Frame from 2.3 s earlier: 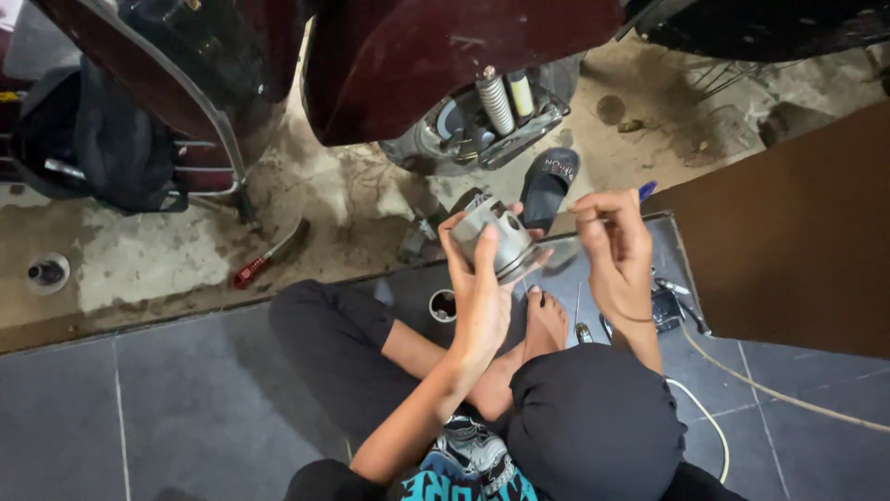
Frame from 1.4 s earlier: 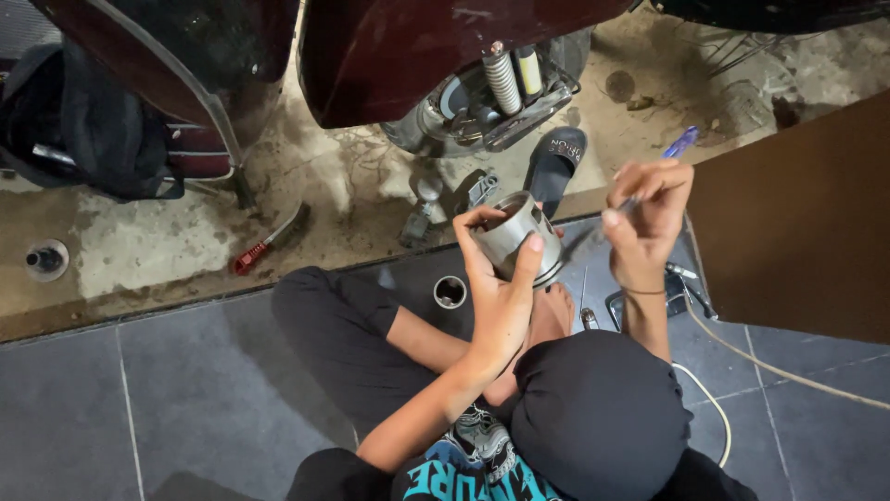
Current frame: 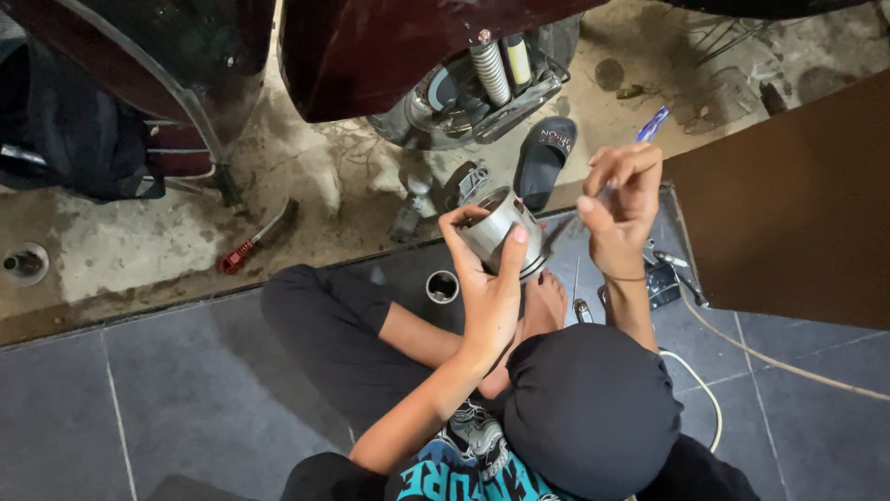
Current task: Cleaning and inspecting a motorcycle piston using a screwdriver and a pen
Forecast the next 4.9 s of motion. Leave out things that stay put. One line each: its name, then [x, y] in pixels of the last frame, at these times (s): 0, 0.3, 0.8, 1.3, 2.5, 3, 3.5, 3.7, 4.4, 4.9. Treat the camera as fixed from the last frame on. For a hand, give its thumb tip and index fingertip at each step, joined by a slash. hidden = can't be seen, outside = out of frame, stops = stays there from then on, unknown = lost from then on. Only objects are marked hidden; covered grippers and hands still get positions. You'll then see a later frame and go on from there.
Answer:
silver metal piston: [503, 235] [517, 246] [517, 264] [555, 341] [578, 300] [558, 303] [569, 323] [563, 326] [538, 316] [538, 311]
blue-handled metal file: [606, 184] [599, 182] [593, 220] [699, 233] [721, 175] [642, 219] [675, 201] [661, 202] [631, 213] [633, 187]
left hand: [525, 230]/[487, 218] [514, 232]/[503, 217] [501, 240]/[515, 222] [578, 410]/[542, 296] [628, 365]/[582, 221] [619, 363]/[573, 239] [618, 386]/[576, 260] [610, 388]/[567, 264] [590, 375]/[543, 252] [583, 361]/[539, 248]
right hand: [573, 202]/[608, 192] [576, 196]/[604, 193] [558, 250]/[589, 244] [607, 318]/[653, 298] [642, 252]/[691, 222] [599, 275]/[645, 244] [609, 280]/[658, 249] [610, 264]/[657, 235] [589, 291]/[626, 259] [588, 254]/[635, 225]

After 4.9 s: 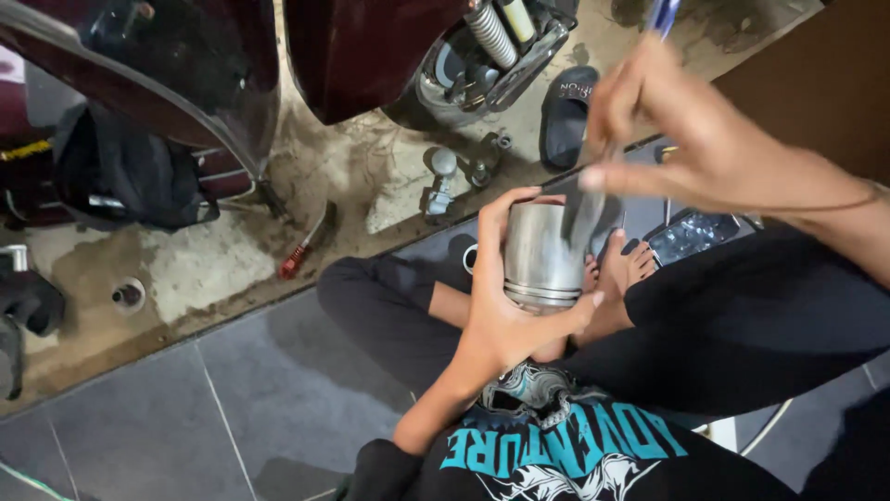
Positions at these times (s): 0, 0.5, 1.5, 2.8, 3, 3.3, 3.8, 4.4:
blue-handled metal file: [623, 114] [592, 163] [605, 113] [615, 89] [588, 136] [595, 131] [573, 154] [573, 123]
left hand: [594, 295]/[536, 194] [594, 302]/[539, 197] [581, 289]/[525, 186] stops
right hand: [589, 192]/[632, 153] [569, 242]/[600, 208] [568, 211]/[608, 179] [563, 191]/[599, 157] [558, 215]/[596, 179] [560, 220]/[597, 187] [543, 224]/[576, 196] [536, 218]/[565, 189]

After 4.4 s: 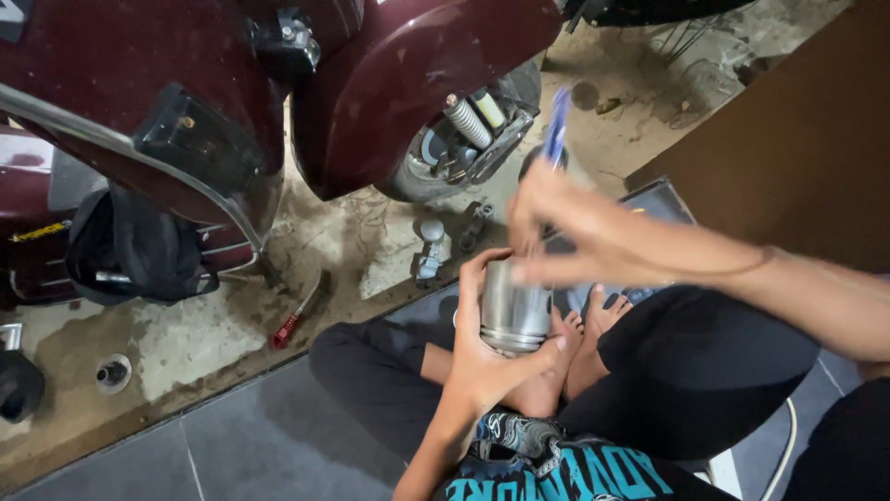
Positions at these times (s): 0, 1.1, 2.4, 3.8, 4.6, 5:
blue-handled metal file: [540, 202] [536, 228] [590, 193] [554, 225] [561, 181] [558, 181]
left hand: [560, 341]/[506, 255] [561, 333]/[507, 254] [564, 329]/[516, 245] [569, 331]/[515, 252] [553, 319]/[500, 245] [563, 335]/[514, 253]
right hand: [516, 279]/[539, 254] [516, 283]/[535, 262] [571, 236]/[599, 209] [534, 280]/[548, 256] [532, 242]/[545, 222] [527, 254]/[542, 231]

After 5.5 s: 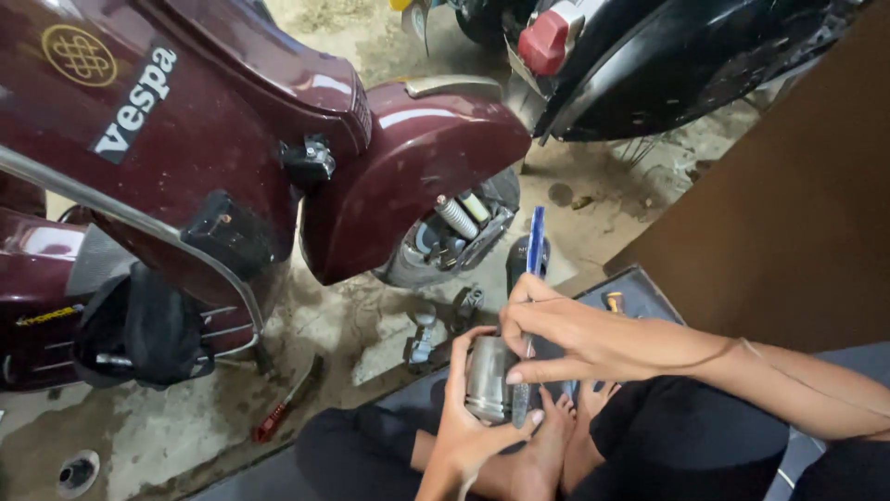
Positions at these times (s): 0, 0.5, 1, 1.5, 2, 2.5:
blue-handled metal file: [528, 317] [556, 261] [532, 301] [539, 256] [521, 341] [526, 325]
left hand: [538, 413]/[495, 334] [542, 413]/[498, 333] [537, 412]/[491, 333] [525, 416]/[474, 339] [527, 418]/[471, 328] [488, 394]/[437, 325]
right hand: [512, 369]/[528, 351] [525, 327]/[539, 309] [517, 352]/[528, 330] [509, 285]/[527, 280] [496, 342]/[498, 349] [506, 387]/[523, 354]

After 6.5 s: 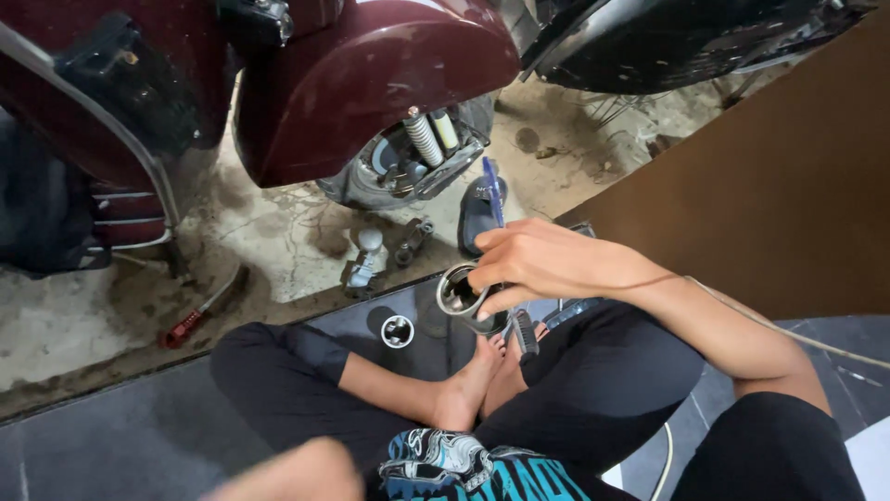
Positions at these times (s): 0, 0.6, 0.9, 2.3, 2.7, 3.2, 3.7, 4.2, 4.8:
silver metal piston: [470, 296] [471, 278] [479, 281] [595, 320] [626, 384] [682, 499] [525, 381] [504, 339] [475, 324]
blue-handled metal file: [506, 253] [522, 242] [536, 246] [731, 266] [720, 281] [702, 303] [679, 333] [591, 341] [577, 324]
right hand: [484, 321]/[497, 293] [486, 304]/[503, 275] [492, 302]/[507, 281] [666, 280]/[687, 248] unknown

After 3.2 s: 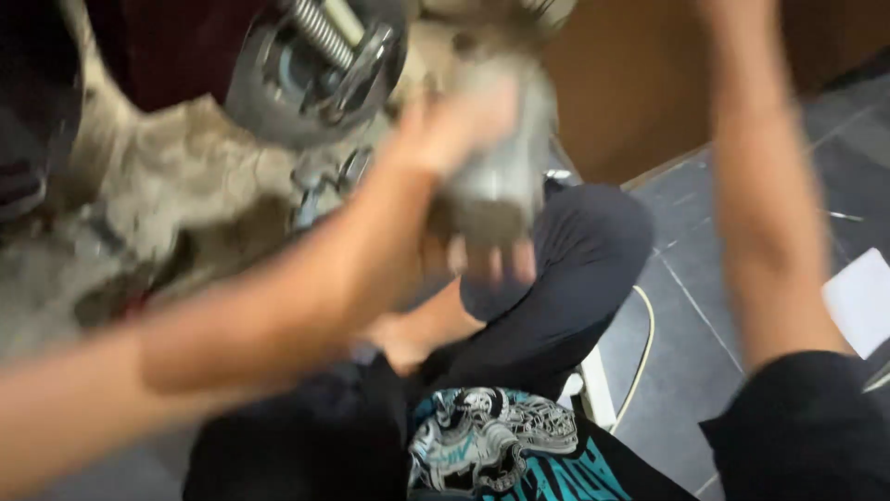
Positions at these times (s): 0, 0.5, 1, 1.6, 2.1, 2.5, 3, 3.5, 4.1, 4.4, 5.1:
silver metal piston: [494, 153] [390, 172] [382, 159] [367, 171] [374, 169] [372, 166] [374, 185] [374, 179] [372, 193] [371, 200] [381, 211]
blue-handled metal file: [593, 89] [556, 101] [453, 116] [444, 112] [451, 113] [433, 144] [457, 122] [438, 151] [433, 158] [431, 165] [459, 145]
left hand: [503, 101]/[507, 137] [377, 143]/[427, 168] [374, 147]/[379, 133] [396, 203]/[369, 145] [402, 205]/[367, 146] [401, 207]/[364, 145] [398, 222]/[366, 154] [403, 214]/[371, 157] [400, 226]/[369, 168] [397, 239]/[368, 173] [400, 243]/[371, 181]

